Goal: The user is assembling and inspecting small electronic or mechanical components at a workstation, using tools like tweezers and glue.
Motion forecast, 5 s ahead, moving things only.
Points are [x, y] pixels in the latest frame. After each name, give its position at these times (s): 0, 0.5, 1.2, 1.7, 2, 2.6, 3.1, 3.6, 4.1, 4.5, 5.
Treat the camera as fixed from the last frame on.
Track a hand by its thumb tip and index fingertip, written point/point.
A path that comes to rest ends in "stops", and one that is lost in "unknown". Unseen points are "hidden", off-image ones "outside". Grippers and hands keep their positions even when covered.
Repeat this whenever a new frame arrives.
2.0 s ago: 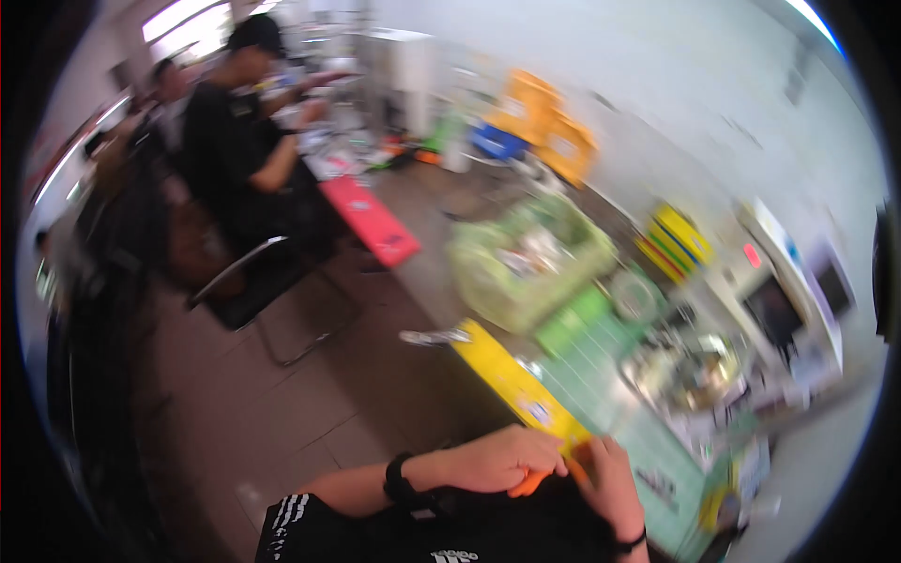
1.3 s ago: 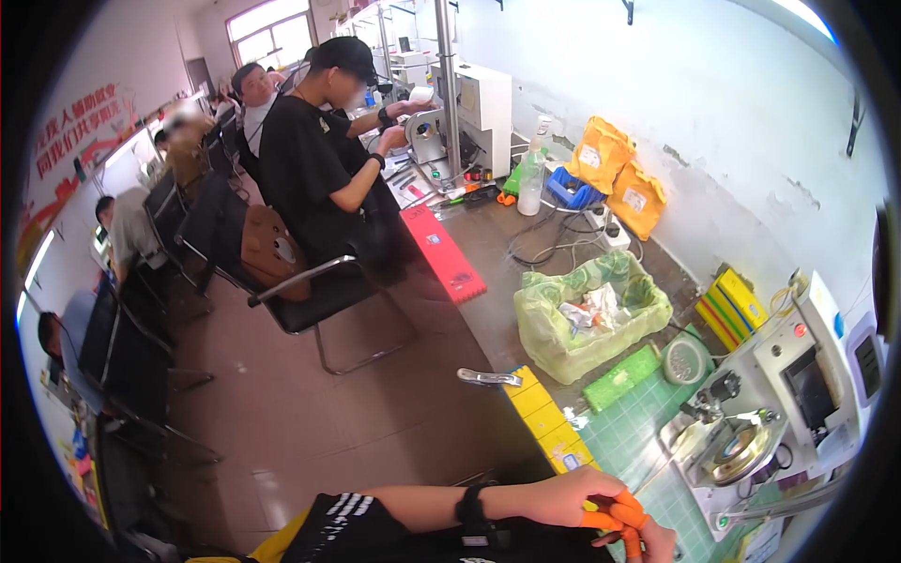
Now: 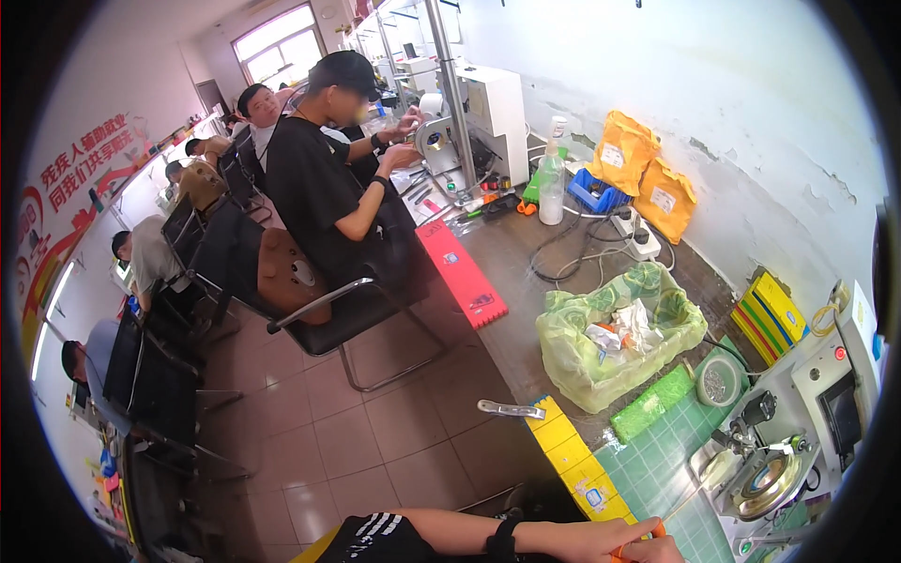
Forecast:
left hand: outside/[659, 542] outside/[656, 541] outside/[663, 546] outside/[667, 546] [632, 561]/[643, 542] [585, 555]/[609, 558] outside outside [557, 546]/[569, 547] [565, 553]/[580, 554] outside
right hand: outside outside/[627, 557] outside/[644, 548] outside/[640, 550] outside/[631, 556] [593, 559]/[610, 524] outside/[583, 543] outside/[583, 541] [561, 554]/[573, 521] [567, 560]/[579, 528] [571, 553]/[579, 538]

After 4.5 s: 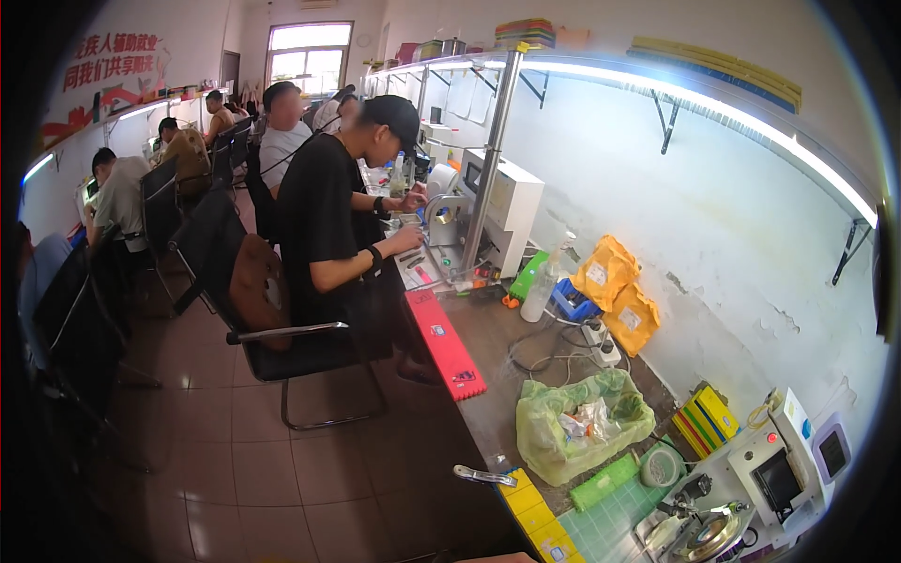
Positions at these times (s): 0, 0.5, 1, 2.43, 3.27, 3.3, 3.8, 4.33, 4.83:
right hand: outside outside outside outside outside outside outside outside outside/[604, 562]

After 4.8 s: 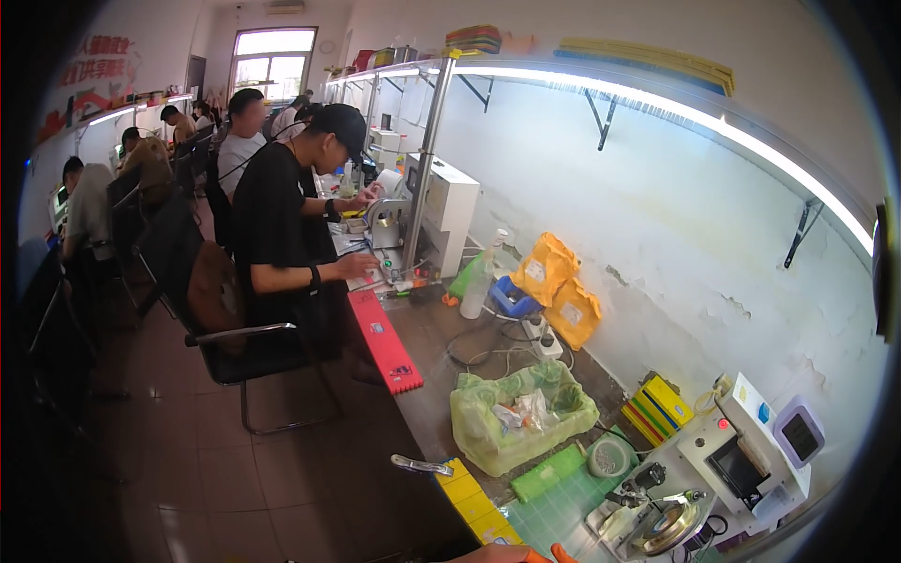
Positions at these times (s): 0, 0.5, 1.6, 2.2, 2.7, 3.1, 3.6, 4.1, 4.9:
left hand: outside outside outside outside [596, 496]/[609, 482] [608, 499]/[623, 491] [608, 498]/[625, 491] [607, 493]/[633, 484] [635, 504]/[643, 493]
right hand: outside/[552, 552] outside outside outside outside [609, 528]/[620, 514] [634, 512]/[634, 508] stops

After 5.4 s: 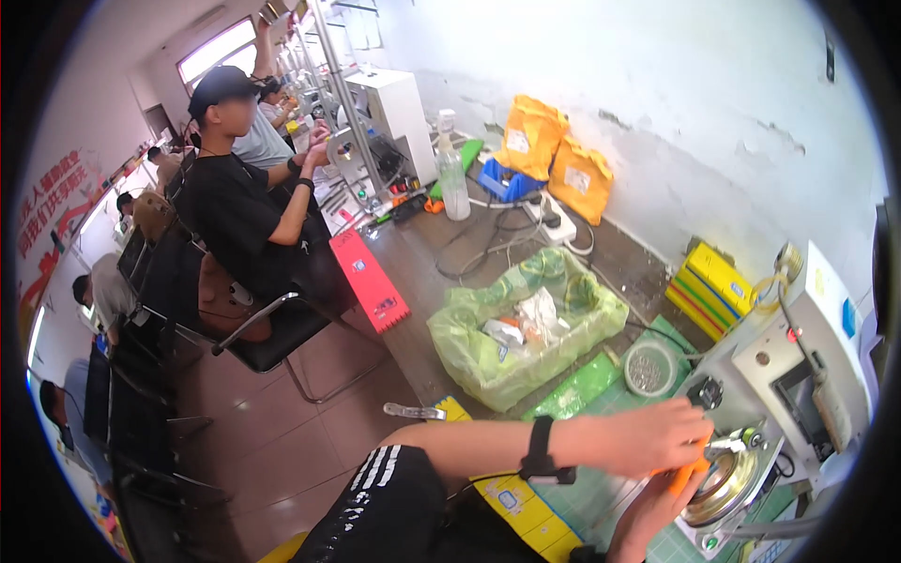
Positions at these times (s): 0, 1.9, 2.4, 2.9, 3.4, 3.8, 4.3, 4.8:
white squeeze bottle with blue nozzle: hidden hidden hidden [747, 486] [749, 486] [746, 489] [766, 515] hidden
left hand: [672, 470]/[683, 458] [682, 484]/[684, 476] [670, 466]/[678, 460] [659, 481]/[667, 474] [663, 479]/[671, 469] [663, 484]/[669, 474] [667, 487]/[676, 476] [669, 496]/[676, 491]

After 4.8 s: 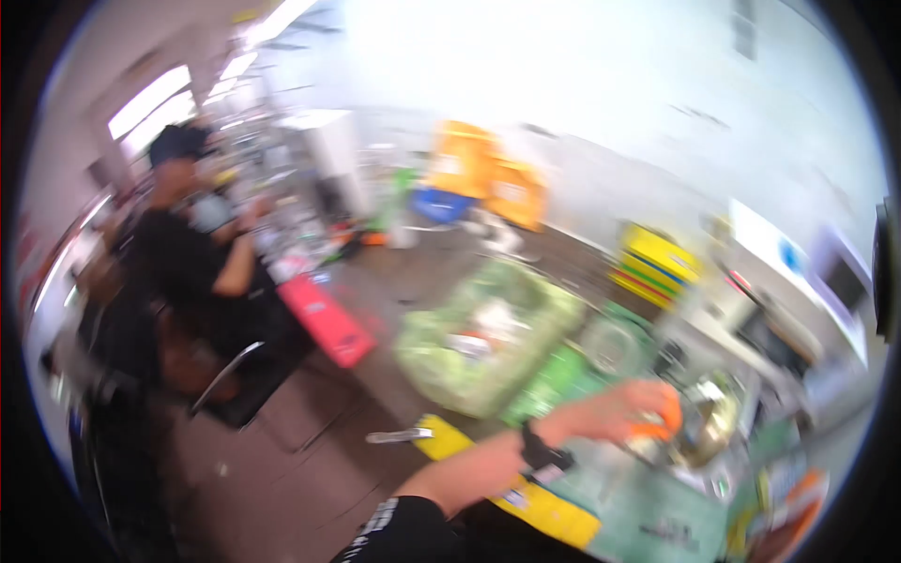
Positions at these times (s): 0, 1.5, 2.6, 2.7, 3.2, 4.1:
long black tweezers: hidden [672, 513] [655, 533] [644, 538] [659, 530] [728, 408]
left hand: [662, 438]/[667, 432] [617, 397]/[626, 388] [652, 422]/[661, 411] [642, 425]/[653, 416] [656, 406]/[662, 397] [653, 421]/[654, 411]
right hand: [814, 470]/[805, 441] [669, 527]/[680, 518] [659, 541]/[664, 538] [651, 545]/[655, 543] [660, 548]/[666, 534] [729, 406]/[744, 383]

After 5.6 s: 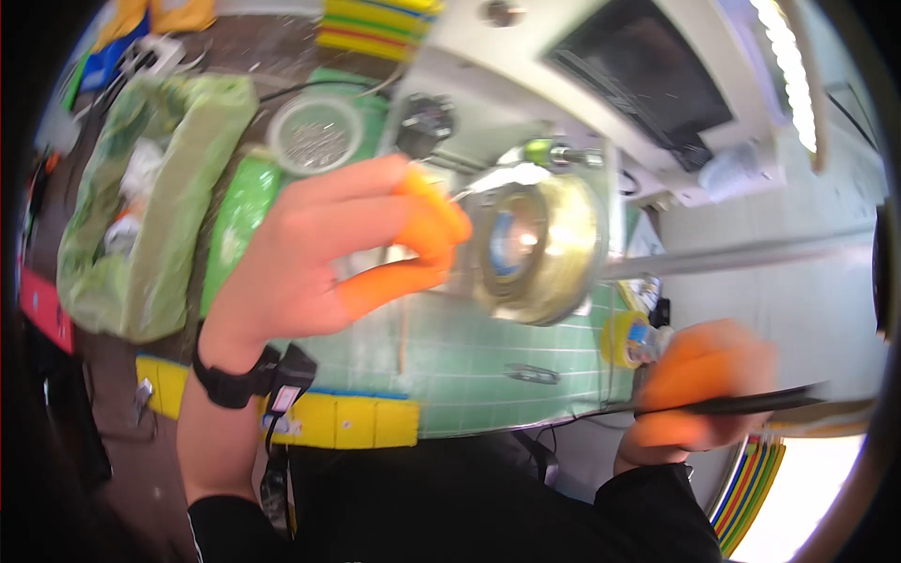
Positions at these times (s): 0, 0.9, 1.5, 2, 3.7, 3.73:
long black tweezers: [711, 405] [522, 380] stops
left hand: [424, 284]/[426, 271] [448, 255]/[457, 247] unknown
right hand: [616, 440]/[649, 390] [642, 278]/[661, 278] [608, 351]/[627, 327] [540, 377]/[540, 354] [294, 504]/[278, 491] [295, 502]/[276, 486]

